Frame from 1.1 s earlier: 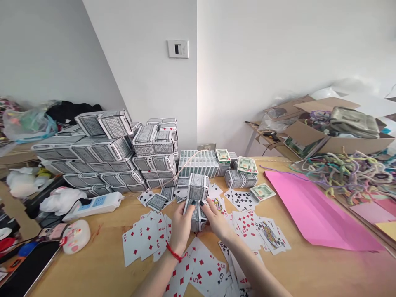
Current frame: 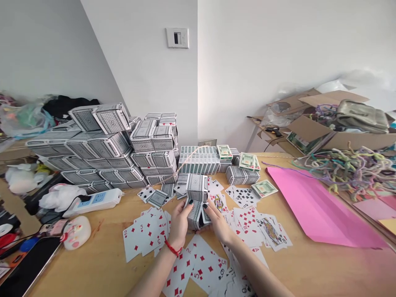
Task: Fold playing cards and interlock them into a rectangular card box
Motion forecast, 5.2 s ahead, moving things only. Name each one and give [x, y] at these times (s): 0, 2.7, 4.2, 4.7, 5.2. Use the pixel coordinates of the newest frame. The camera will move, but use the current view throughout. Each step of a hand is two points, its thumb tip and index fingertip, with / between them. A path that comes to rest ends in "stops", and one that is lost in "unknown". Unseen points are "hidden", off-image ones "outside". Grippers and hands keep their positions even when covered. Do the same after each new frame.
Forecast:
partly assembled box of folded playing cards: [197, 200] [198, 198] [191, 195] [198, 202] [205, 194]
left hand: [193, 203]/[195, 201] [192, 206]/[192, 196] [190, 203]/[192, 196] [178, 196]/[187, 196] [202, 218]/[196, 196]

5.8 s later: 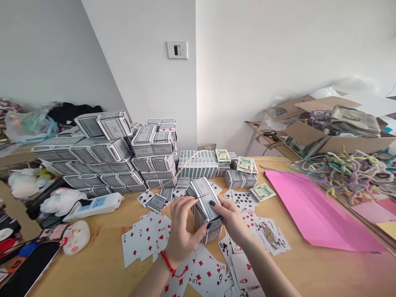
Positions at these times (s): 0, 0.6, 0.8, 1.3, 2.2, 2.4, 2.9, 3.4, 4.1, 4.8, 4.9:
partly assembled box of folded playing cards: [205, 206] [206, 211] [208, 211] [206, 213] [206, 215] [207, 215] [209, 214] [209, 213] [204, 218] stops
left hand: [203, 222]/[198, 202] [210, 229]/[212, 216] [212, 229]/[212, 217] [213, 228]/[211, 219] [213, 229]/[213, 222] [212, 226]/[210, 221] [211, 224]/[207, 220] [209, 222]/[205, 220] [215, 231]/[206, 221] [180, 205]/[183, 204] [179, 205]/[182, 202]
right hand: [213, 203]/[210, 204] [214, 204]/[209, 192] [215, 204]/[209, 192] [215, 202]/[209, 194] [215, 201]/[210, 196] [216, 200]/[210, 196] [217, 198]/[212, 192] [218, 198]/[214, 192] [214, 200]/[208, 194] stops

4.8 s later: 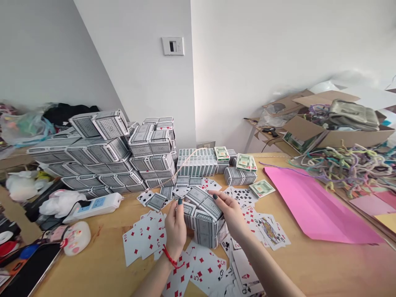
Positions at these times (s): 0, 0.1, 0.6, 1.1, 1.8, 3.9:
left hand: [180, 204]/[183, 202] [179, 204]/[181, 201] [182, 203]/[180, 215] [181, 204]/[178, 216] [181, 203]/[176, 216] [177, 207]/[182, 207]

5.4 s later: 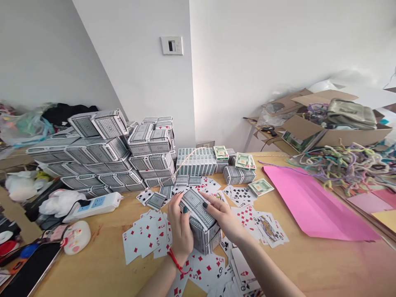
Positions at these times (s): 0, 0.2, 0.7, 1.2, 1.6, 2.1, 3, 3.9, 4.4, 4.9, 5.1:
partly assembled box of folded playing cards: [200, 219] [200, 218] [200, 218] [201, 219] [203, 216] [214, 197] [207, 193] [204, 196] stops
left hand: [183, 211]/[183, 195] [181, 214]/[181, 196] [182, 216]/[183, 198] [187, 213]/[187, 201] [182, 205]/[177, 188] [197, 213]/[203, 202] [200, 211]/[192, 193] [193, 209]/[192, 196] [200, 215]/[196, 197] stops
right hand: [206, 204]/[198, 192] [204, 205]/[197, 192] [203, 207]/[197, 192] [205, 210]/[197, 196] [213, 198]/[208, 189] [230, 188]/[224, 185] [214, 201]/[215, 187] [209, 205]/[213, 187] [216, 209]/[212, 208] [212, 211]/[206, 204] [215, 204]/[215, 195]

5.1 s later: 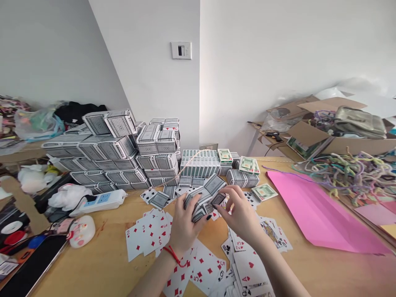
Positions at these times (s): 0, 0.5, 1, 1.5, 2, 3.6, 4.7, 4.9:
partly assembled box of folded playing cards: [206, 197] [207, 199] [209, 201] [209, 201] [210, 201] [203, 194] [198, 200] [197, 201]
left hand: [205, 214]/[201, 196] [207, 218]/[202, 198] [210, 220]/[204, 202] [209, 221]/[204, 204] [210, 222]/[205, 204] [191, 208]/[194, 201] [192, 206]/[187, 197] [190, 203]/[188, 200]
right hand: [219, 206]/[219, 196] [223, 200]/[226, 200] [227, 200]/[228, 201] [228, 200]/[229, 200] [232, 203]/[234, 205] [211, 198]/[209, 195] [211, 205]/[207, 196] [209, 207]/[207, 197]

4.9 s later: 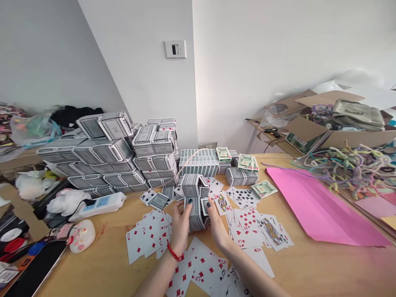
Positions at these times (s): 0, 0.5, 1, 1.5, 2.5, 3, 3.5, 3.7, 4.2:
left hand: [189, 204]/[188, 201] [193, 205]/[196, 203] [192, 205]/[194, 207] [192, 204]/[193, 208] [194, 206]/[195, 208] [195, 206]/[195, 211] [194, 204]/[194, 207] stops

